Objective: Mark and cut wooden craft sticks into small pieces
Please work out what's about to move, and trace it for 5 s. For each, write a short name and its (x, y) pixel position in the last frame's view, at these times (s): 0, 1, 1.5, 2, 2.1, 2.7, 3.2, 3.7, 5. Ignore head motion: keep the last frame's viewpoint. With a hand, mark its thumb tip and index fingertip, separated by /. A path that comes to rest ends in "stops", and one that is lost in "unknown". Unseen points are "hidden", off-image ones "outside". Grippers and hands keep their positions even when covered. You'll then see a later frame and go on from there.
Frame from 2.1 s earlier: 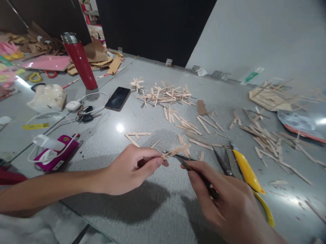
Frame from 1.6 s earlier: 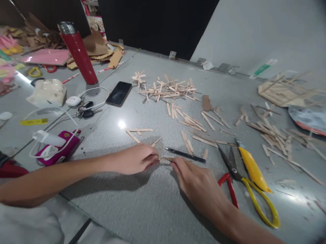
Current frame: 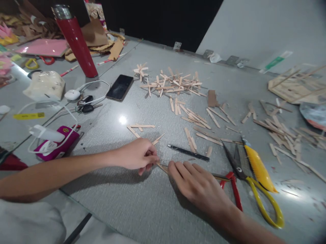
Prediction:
red-handled scissors: (219, 177) (220, 179) (228, 167) stops
black pen-style craft knife: (188, 152) (188, 152) (182, 150) (210, 171) (208, 168) (194, 182) (194, 184) (191, 186) (193, 188)
right hand: (178, 168)/(171, 168) (184, 170)/(174, 174) (201, 150)/(185, 143) (196, 157)/(190, 162) (186, 158)/(181, 163) (167, 160)/(171, 175) (168, 163)/(171, 178) (166, 164)/(170, 178) (166, 165)/(172, 179)

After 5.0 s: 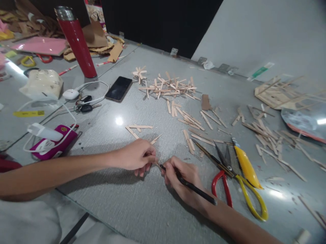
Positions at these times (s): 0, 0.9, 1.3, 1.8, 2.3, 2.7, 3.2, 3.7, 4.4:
black pen-style craft knife: (188, 184) (192, 189) (206, 190) (207, 191) (191, 193) (196, 198) (214, 191) (211, 191) (190, 178)
flat wooden craft stick: (158, 165) (162, 164) (175, 164) (175, 165) (168, 165) (169, 165) (179, 163) (172, 162) (158, 164)
left hand: (157, 160)/(150, 167) (159, 157)/(152, 167) (165, 169)/(172, 168) (170, 170)/(171, 167) (163, 163)/(166, 166) (162, 164)/(165, 167) (160, 164)/(169, 165) (160, 161)/(156, 169) (159, 159)/(150, 167)
right hand: (163, 164)/(169, 178) (169, 164)/(170, 174) (185, 166)/(183, 160) (183, 167)/(183, 162) (172, 169)/(172, 164) (173, 170)/(174, 168) (194, 171)/(190, 160) (189, 161)/(185, 161) (163, 159)/(169, 176)

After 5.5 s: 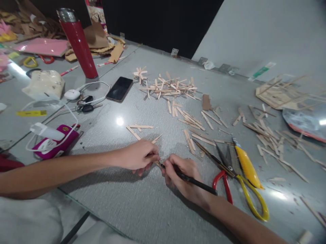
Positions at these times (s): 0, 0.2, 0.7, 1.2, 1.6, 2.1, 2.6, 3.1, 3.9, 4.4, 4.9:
black pen-style craft knife: (188, 179) (189, 178) (185, 179) (190, 179) (187, 177) (192, 175) (192, 174) (191, 173) (186, 180) (208, 183) (208, 182)
flat wooden craft stick: (158, 165) (159, 164) (158, 163) (159, 165) (158, 163) (160, 164) (161, 165) (160, 165) (159, 163) (170, 158) (172, 161)
left hand: (160, 159)/(153, 166) (160, 159)/(152, 165) (159, 158)/(152, 166) (160, 158)/(152, 165) (159, 159)/(152, 165) (160, 158)/(154, 164) (159, 158)/(154, 165) (160, 158)/(154, 164) (159, 158)/(153, 164) (160, 151)/(156, 160) (161, 164)/(167, 166)
right hand: (162, 162)/(169, 176) (162, 161)/(169, 176) (162, 162)/(172, 175) (163, 160)/(171, 176) (161, 160)/(171, 176) (165, 157)/(172, 174) (164, 158)/(172, 173) (164, 158)/(172, 173) (161, 162)/(172, 174) (183, 157)/(176, 155) (180, 164)/(178, 163)

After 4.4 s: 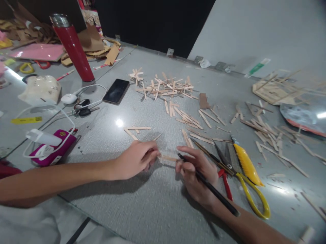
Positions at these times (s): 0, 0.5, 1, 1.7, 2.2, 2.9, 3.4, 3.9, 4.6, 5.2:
black pen-style craft knife: (206, 183) (206, 182) (204, 185) (200, 180) (199, 182) (195, 181) (199, 174) (192, 180) (190, 177) (188, 179)
flat wooden craft stick: (168, 159) (169, 162) (164, 163) (163, 164) (169, 160) (165, 158) (169, 153) (161, 164) stops
left hand: (158, 152)/(154, 161) (159, 165)/(165, 168) (162, 165)/(162, 163) (163, 171)/(165, 165) (168, 164)/(165, 168) (161, 162)/(161, 166) (162, 155)/(160, 158) (158, 164)/(155, 170) stops
right hand: (180, 158)/(174, 155) (178, 164)/(176, 164) (178, 166)/(175, 166) (178, 161)/(174, 162) (177, 162)/(175, 165) (172, 162)/(169, 163) (183, 153)/(179, 147) (166, 164)/(167, 173) (165, 164)/(171, 177) (163, 165)/(170, 178)

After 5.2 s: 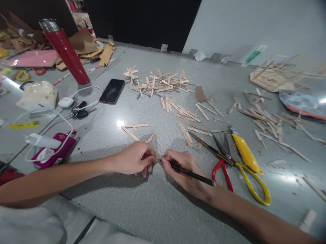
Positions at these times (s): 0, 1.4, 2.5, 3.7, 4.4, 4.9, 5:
black pen-style craft knife: (187, 172) (198, 159) (192, 158) (203, 148) (201, 153) (199, 160) (199, 161)
flat wooden craft stick: (158, 159) (175, 161) (178, 172) (171, 145) (169, 146) (166, 146) (166, 146)
left hand: (157, 160)/(153, 166) (169, 157)/(160, 164) (163, 168)/(164, 170) (161, 145)/(156, 158) (161, 146)/(158, 152) (163, 143)/(161, 152) (163, 142)/(160, 152)
right hand: (162, 160)/(169, 172) (167, 158)/(164, 161) (167, 160)/(166, 166) (179, 140)/(179, 151) (179, 141)/(172, 140) (174, 144)/(174, 148) (175, 144)/(174, 148)

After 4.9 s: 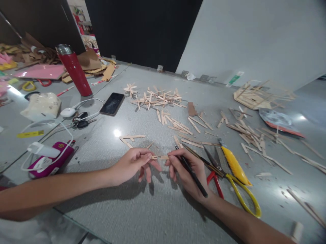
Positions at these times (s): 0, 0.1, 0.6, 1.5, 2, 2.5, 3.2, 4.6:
black pen-style craft knife: (191, 171) (190, 172) (191, 174) (189, 178) (186, 181) (191, 170) (195, 159) hidden
left hand: (158, 154)/(156, 163) (158, 153)/(155, 163) (157, 153)/(158, 162) (157, 151)/(164, 162) (153, 147)/(150, 155) (144, 141)/(144, 148) (123, 145)/(135, 123) (148, 157)/(147, 146)
right hand: (168, 155)/(168, 159) (168, 155)/(168, 159) (171, 158)/(170, 160) (170, 160)/(168, 161) (168, 165)/(164, 167) unknown

